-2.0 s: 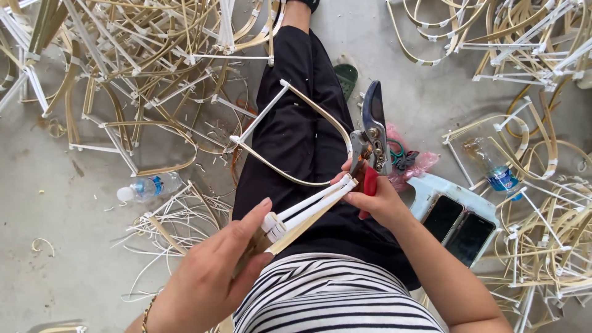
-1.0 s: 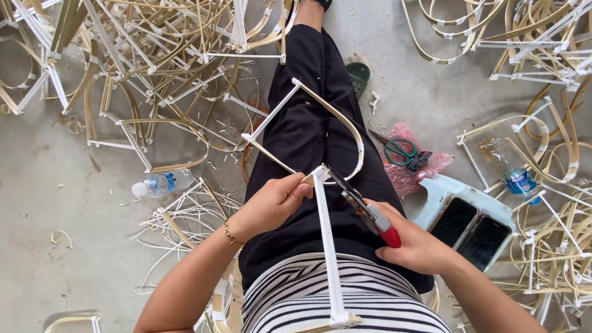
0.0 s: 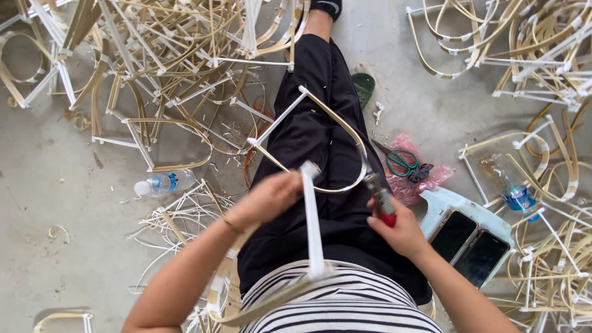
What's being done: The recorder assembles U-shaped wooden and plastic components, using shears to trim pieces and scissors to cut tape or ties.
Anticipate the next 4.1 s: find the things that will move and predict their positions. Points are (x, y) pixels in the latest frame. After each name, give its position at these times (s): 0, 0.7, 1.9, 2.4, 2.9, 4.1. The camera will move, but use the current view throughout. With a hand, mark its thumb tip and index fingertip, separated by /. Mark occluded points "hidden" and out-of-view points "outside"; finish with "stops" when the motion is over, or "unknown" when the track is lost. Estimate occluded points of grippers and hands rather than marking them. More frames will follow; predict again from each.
red-handled pruning shears: (379, 196) (393, 176) (388, 172) stops
U-shaped wooden frame with white crossbar: (313, 142) (310, 148) (279, 178) (399, 159) (400, 170) (328, 136)
left hand: (298, 176)/(300, 188) (273, 151)/(271, 153) (259, 139)/(256, 124) (302, 195)/(307, 167) (324, 248)/(321, 230) (320, 188)/(328, 181)
right hand: (370, 221)/(371, 206) (388, 191)/(401, 189) (336, 243)/(339, 228) (370, 189)/(364, 170) (368, 198)/(354, 190) (410, 180)/(430, 175)

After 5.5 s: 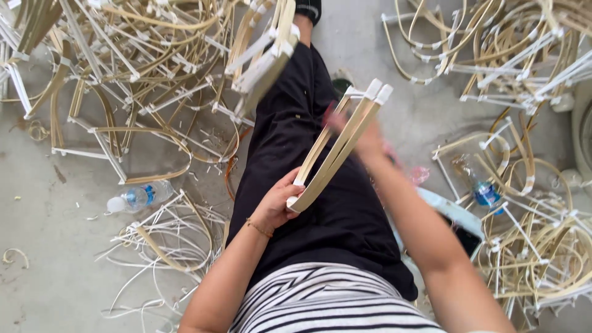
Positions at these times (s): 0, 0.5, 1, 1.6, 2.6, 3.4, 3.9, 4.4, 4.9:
U-shaped wooden frame with white crossbar: (335, 143) (338, 136) (342, 128) (337, 148) (308, 139) (344, 153) (327, 182) (315, 195) (297, 190)
dark pad with red loop: (338, 120) (316, 173) (343, 178) (307, 176) (368, 160) hidden hidden hidden hidden
left hand: (304, 186)/(312, 167) (296, 176)/(297, 156) (275, 195)/(282, 157) (302, 188)/(310, 173) (293, 184)/(299, 173) (292, 185)/(271, 154) (270, 144)/(269, 134) (269, 148)/(268, 145) (261, 133)/(257, 120)
right hand: (327, 125)/(339, 114) (310, 176)/(316, 159) (341, 165)/(332, 161) (303, 173)/(311, 149) (358, 159)/(357, 150) (379, 166)/(374, 145) (359, 196)/(354, 173) (345, 230)/(338, 200) (338, 235)/(330, 204)

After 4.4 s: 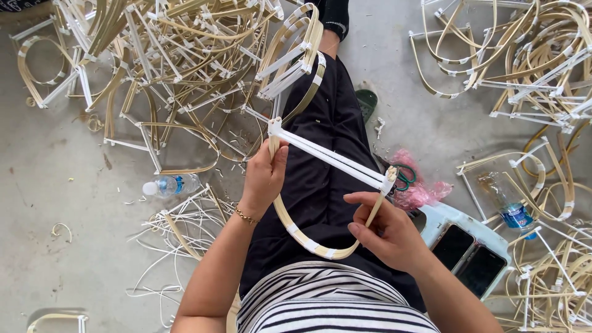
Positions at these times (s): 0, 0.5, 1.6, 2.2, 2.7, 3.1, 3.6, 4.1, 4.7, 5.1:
red-handled pruning shears: hidden (414, 185) (390, 182) (359, 189) (390, 185) (366, 189) (378, 162) (356, 167) (387, 186) (404, 183)
U-shaped wooden frame with white crossbar: (326, 192) (308, 186) (279, 204) (240, 199) (261, 250) (278, 265) (286, 195) (286, 251) (285, 220) hidden
left hand: (285, 146)/(284, 144) (278, 131)/(275, 119) (303, 169)/(303, 147) (282, 149)/(293, 148) (303, 183)/(314, 160) (306, 190)/(320, 182) (242, 143)/(231, 113) (334, 208)/(347, 176) (300, 161)/(304, 165) (206, 92)/(198, 85)
right hand: (353, 228)/(348, 199) (345, 232)/(339, 201) (396, 194)/(401, 187) (368, 225)/(373, 175) (402, 222)/(371, 196) (363, 225)/(364, 206) (345, 200)/(353, 178) (337, 206)/(337, 183) (378, 209)/(380, 182) (397, 199)/(401, 197)

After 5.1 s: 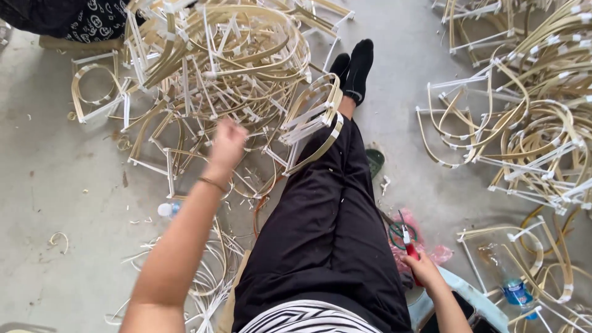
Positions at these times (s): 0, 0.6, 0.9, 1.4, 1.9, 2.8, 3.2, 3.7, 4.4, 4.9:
red-handled pruning shears: (409, 242) (387, 243) (380, 238) (380, 241) (382, 255) stops
U-shaped wooden frame with white crossbar: (310, 109) (310, 109) (310, 109) (258, 135) hidden hidden hidden hidden hidden hidden
bunch of U-shaped wooden frames: hidden hidden hidden (531, 173) (531, 173) (558, 167) (458, 172) (442, 161) stops
U-shaped wooden frame with white crossbar: hidden hidden hidden hidden hidden hidden hidden (487, 215) (490, 201) (437, 183)
left hand: (242, 129)/(235, 122) (328, 211)/(323, 182) (329, 168)/(312, 144) (358, 72)/(370, 72) (334, 135)/(346, 110) (323, 204)/(326, 182) (325, 199)/(328, 178) (326, 198)/(328, 177) (329, 191)/(331, 173) (353, 186)/(350, 166)
right hand: (402, 257)/(405, 256) (382, 251)/(396, 247) (376, 256)/(394, 248) (377, 261)/(402, 250) (393, 249)/(413, 238) (513, 179)/(521, 184) (409, 216)/(420, 203) (443, 208)/(458, 196) (446, 218)/(446, 209) (395, 243)/(387, 228)

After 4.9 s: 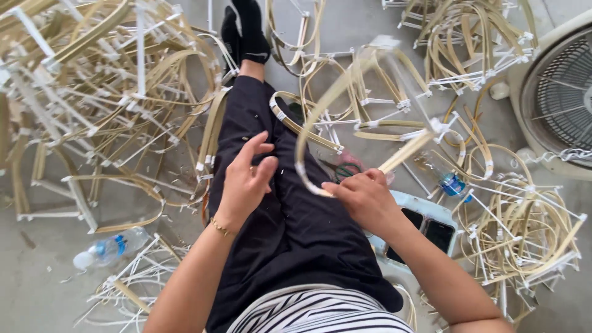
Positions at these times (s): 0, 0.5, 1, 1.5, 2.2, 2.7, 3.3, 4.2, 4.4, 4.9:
dark pad with red loop: (376, 209) (376, 209) (376, 209) (376, 209) (369, 205) (345, 173) (299, 113) (278, 161) (290, 148) (320, 117)
U-shaped wooden frame with white crossbar: (363, 120) (279, 145) (286, 187) (172, 168) (221, 145) (283, 148) (298, 151) (292, 143) (294, 147) (310, 151)
left hand: (273, 159)/(266, 136) (244, 168)/(245, 149) (244, 176)/(249, 162) (251, 178)/(243, 159) (269, 197)/(274, 178) (266, 198)/(272, 181) (269, 199)/(278, 187) (268, 197)/(277, 188) (268, 198)/(278, 186) (270, 201)/(279, 182)
right hand: (340, 197)/(327, 186) (316, 234)/(325, 182) (327, 221)/(325, 209) (327, 201)/(329, 176) (368, 209)/(370, 207) (271, 179)/(270, 158) (294, 111)/(299, 116) (276, 162)/(277, 162) (296, 124)/(295, 126) (306, 113)/(309, 113)

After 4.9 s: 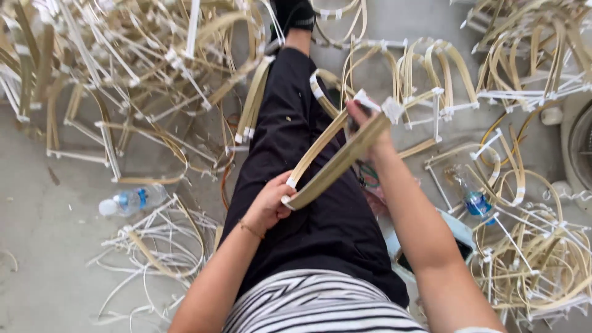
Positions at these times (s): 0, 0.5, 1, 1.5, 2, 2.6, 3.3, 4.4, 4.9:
dark pad with red loop: (359, 116) (335, 172) (313, 172) (354, 112) (327, 158) (324, 163) (303, 162) (333, 171) (332, 212)
U-shaped wooden frame with white crossbar: (340, 148) (342, 129) (344, 161) (339, 157) (342, 160) (304, 155) (317, 160) (298, 182) (299, 195)
left hand: (293, 191)/(304, 174) (285, 196)/(280, 167) (300, 195)/(308, 182) (300, 199)/(312, 186) (304, 196)/(315, 180) (296, 185)/(304, 197) (303, 188)/(310, 172) (238, 165)/(234, 141) (242, 164)/(242, 140)
right hand: (342, 109)/(343, 110) (323, 164)/(317, 162) (302, 174)/(307, 158) (345, 104)/(349, 107) (316, 162)/(321, 147) (313, 162)/(318, 154) (300, 166)/(306, 155) (332, 177)/(322, 166) (321, 225)/(320, 198)

